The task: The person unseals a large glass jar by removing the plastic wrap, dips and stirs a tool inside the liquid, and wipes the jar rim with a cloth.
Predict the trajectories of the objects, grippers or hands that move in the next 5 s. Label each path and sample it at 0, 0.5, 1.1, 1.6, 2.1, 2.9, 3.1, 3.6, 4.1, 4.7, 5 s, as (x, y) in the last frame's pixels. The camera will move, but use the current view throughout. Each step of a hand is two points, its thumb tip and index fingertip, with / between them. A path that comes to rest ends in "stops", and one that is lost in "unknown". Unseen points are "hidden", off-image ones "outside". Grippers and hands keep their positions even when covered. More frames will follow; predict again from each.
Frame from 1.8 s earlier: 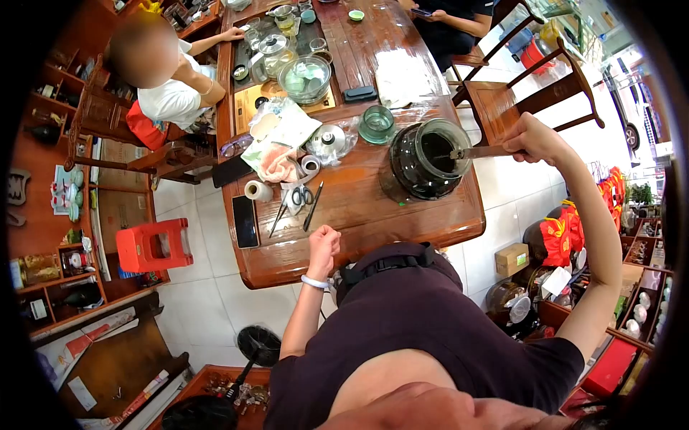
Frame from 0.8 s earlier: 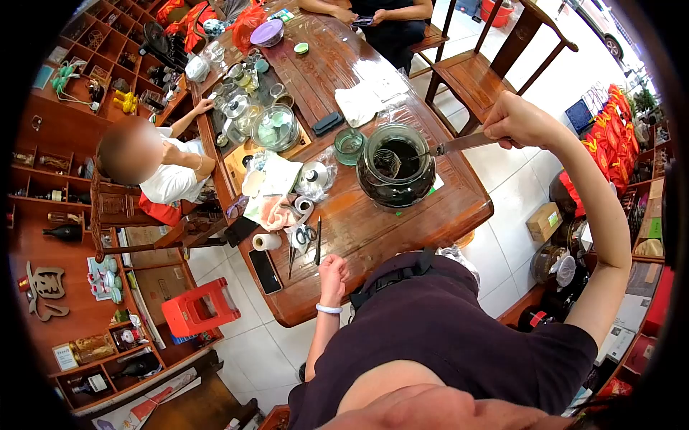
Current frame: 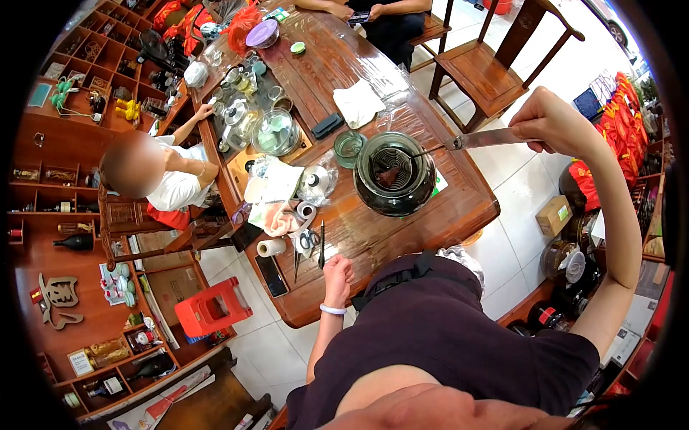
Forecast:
long-handled wire skimmer: (446, 146) (450, 147) (457, 154) (457, 159) (461, 160) (456, 158) (457, 161) (454, 167) (448, 177) (440, 190) (439, 195)
left hand: (350, 260)/(342, 266) (351, 258)/(344, 264) (343, 247)/(336, 252) (340, 210)/(335, 209) (436, 163)/(438, 157) (447, 167)/(446, 163) (447, 168)/(446, 164) (341, 153)/(340, 146) (358, 182)/(357, 176) (371, 171)/(371, 165) (372, 171)/(371, 166)
right hand: (520, 132)/(530, 147) (526, 134)/(535, 148) (533, 147)/(533, 155) (531, 152)/(531, 160) (535, 154)/(535, 164) (466, 163)/(470, 168) (464, 167)/(471, 175) (467, 175)/(469, 184) (457, 185)/(453, 193) (451, 199)/(447, 208) (448, 202)/(443, 211)

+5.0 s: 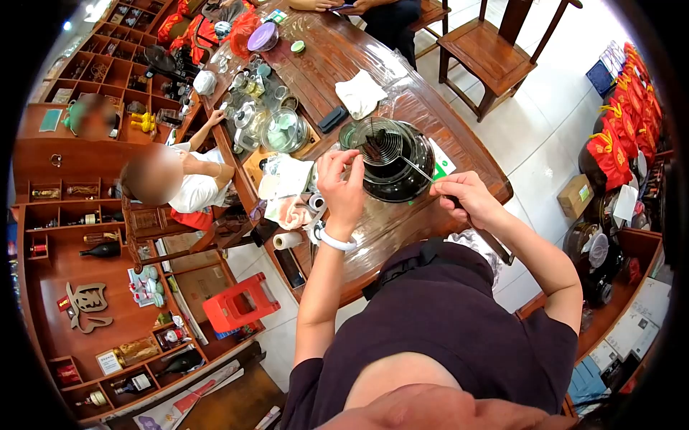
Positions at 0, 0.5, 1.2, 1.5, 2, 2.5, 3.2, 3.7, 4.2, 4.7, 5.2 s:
long-handled wire skimmer: (430, 178) (429, 180) (431, 172) (437, 168) (437, 160) (436, 157) (444, 153) (454, 168) (488, 155) (438, 144) (439, 150)
left hand: (360, 159)/(358, 156) (350, 170)/(348, 168) (347, 183)/(347, 181) (349, 187)/(349, 186) (349, 190)/(350, 189) (350, 198)/(351, 196) (341, 234)/(342, 231) (342, 220)/(350, 224) (340, 189)/(344, 199) (338, 178)/(339, 178) (356, 215)/(358, 216)
right hand: (439, 185)/(435, 194) (439, 184)/(436, 193) (441, 182)/(436, 187) (448, 178)/(443, 177) (448, 168)/(449, 169) (447, 165)/(449, 164) (456, 162)/(458, 160) (466, 167)/(459, 174) (500, 166)/(493, 172) (454, 152)/(451, 161) (452, 159)/(449, 167)

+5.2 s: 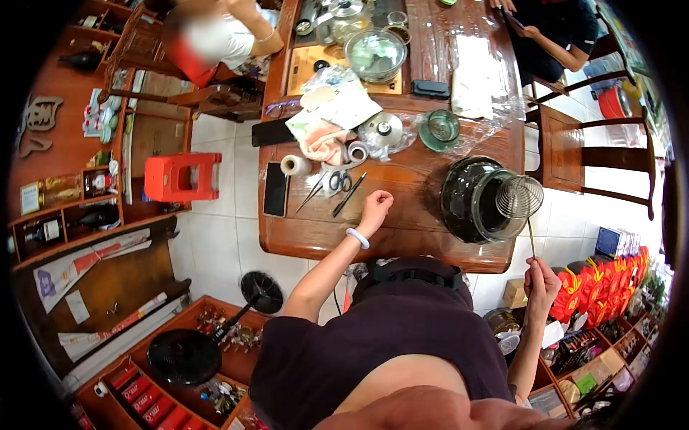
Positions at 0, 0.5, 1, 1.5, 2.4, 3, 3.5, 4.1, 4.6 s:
long-handled wire skimmer: (532, 245) (531, 252) (537, 257) (546, 263) (546, 249) (545, 252) (549, 258) stops
white wiping tissue: (329, 182) (327, 178) (325, 189) (451, 182) (516, 176) (519, 176) (521, 193) (458, 219) (468, 250)
left hand: (391, 198)/(391, 199) (324, 185)/(321, 184) (307, 184)/(322, 180) (433, 183)/(441, 172) (510, 181)/(503, 173) (513, 182)/(509, 175) (516, 195)/(517, 190) (479, 197)/(468, 200) (463, 231)/(476, 226)
right hand: (534, 262)/(526, 262) (532, 266)/(524, 266) (536, 271)/(528, 268) (542, 274)/(534, 272) (545, 260)/(535, 259) (543, 263)/(535, 261) (547, 269)/(539, 267) stops

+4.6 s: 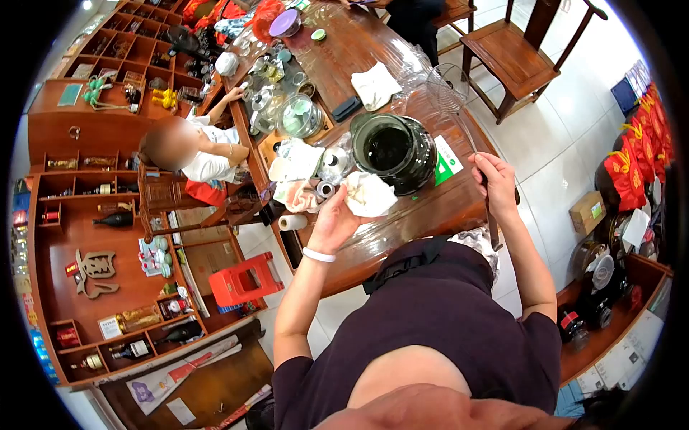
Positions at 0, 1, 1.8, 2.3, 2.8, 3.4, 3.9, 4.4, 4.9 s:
long-handled wire skimmer: (472, 145) (481, 163) (483, 154) (473, 159) (474, 158) (480, 155) (493, 153) (497, 155) (515, 174)
white wiping tissue: (369, 195) (378, 171) (371, 194) (352, 194) (346, 188) (369, 182) (400, 120) (412, 146) (382, 115)
left hand: (344, 184)/(365, 174) (373, 180)/(382, 167) (370, 194)/(372, 176) (328, 196)/(343, 178) (338, 193)/(354, 184) (367, 179)/(361, 168) (389, 121)/(399, 112) (404, 149)/(415, 148) (384, 127)/(374, 118)
right hand: (478, 157)/(469, 163) (487, 175)/(476, 178) (490, 169)/(480, 173) (480, 173)/(471, 177) (481, 172)/(471, 176) (487, 170)/(477, 174) (498, 166)/(488, 168) (502, 167)/(492, 168) (518, 188)/(508, 189)

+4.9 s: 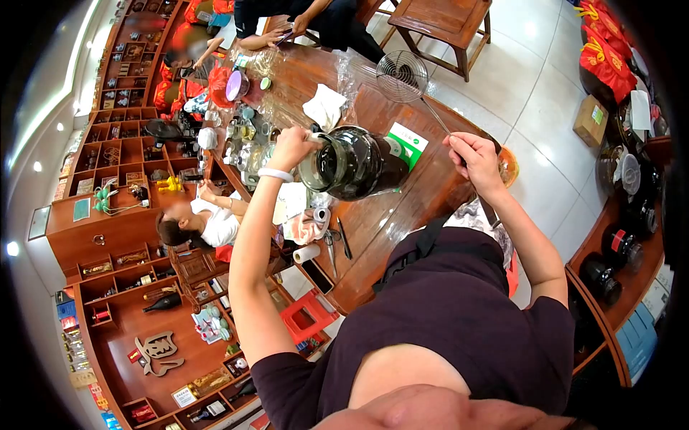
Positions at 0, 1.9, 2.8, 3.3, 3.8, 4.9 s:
long-handled wire skimmer: (444, 127) hidden (378, 140) (363, 176) (354, 158) (306, 231)
white wiping tissue: (313, 138) (334, 179) (324, 186) (354, 180) (346, 175) (367, 142)
left hand: (318, 147)/(309, 143) (334, 187)/(339, 177) (309, 196)/(318, 175) (351, 192)/(369, 176) (356, 191)/(363, 173) (304, 210)/(315, 195)

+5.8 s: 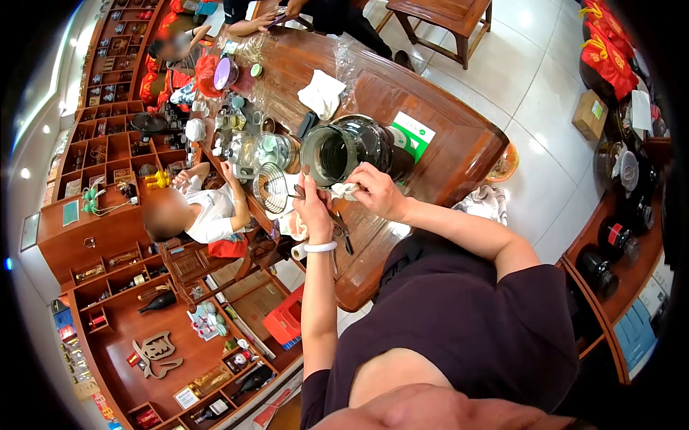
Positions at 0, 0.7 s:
white wiping tissue: (344, 190) (311, 119)
right hand: (354, 190)/(352, 182) (318, 115)/(320, 112)

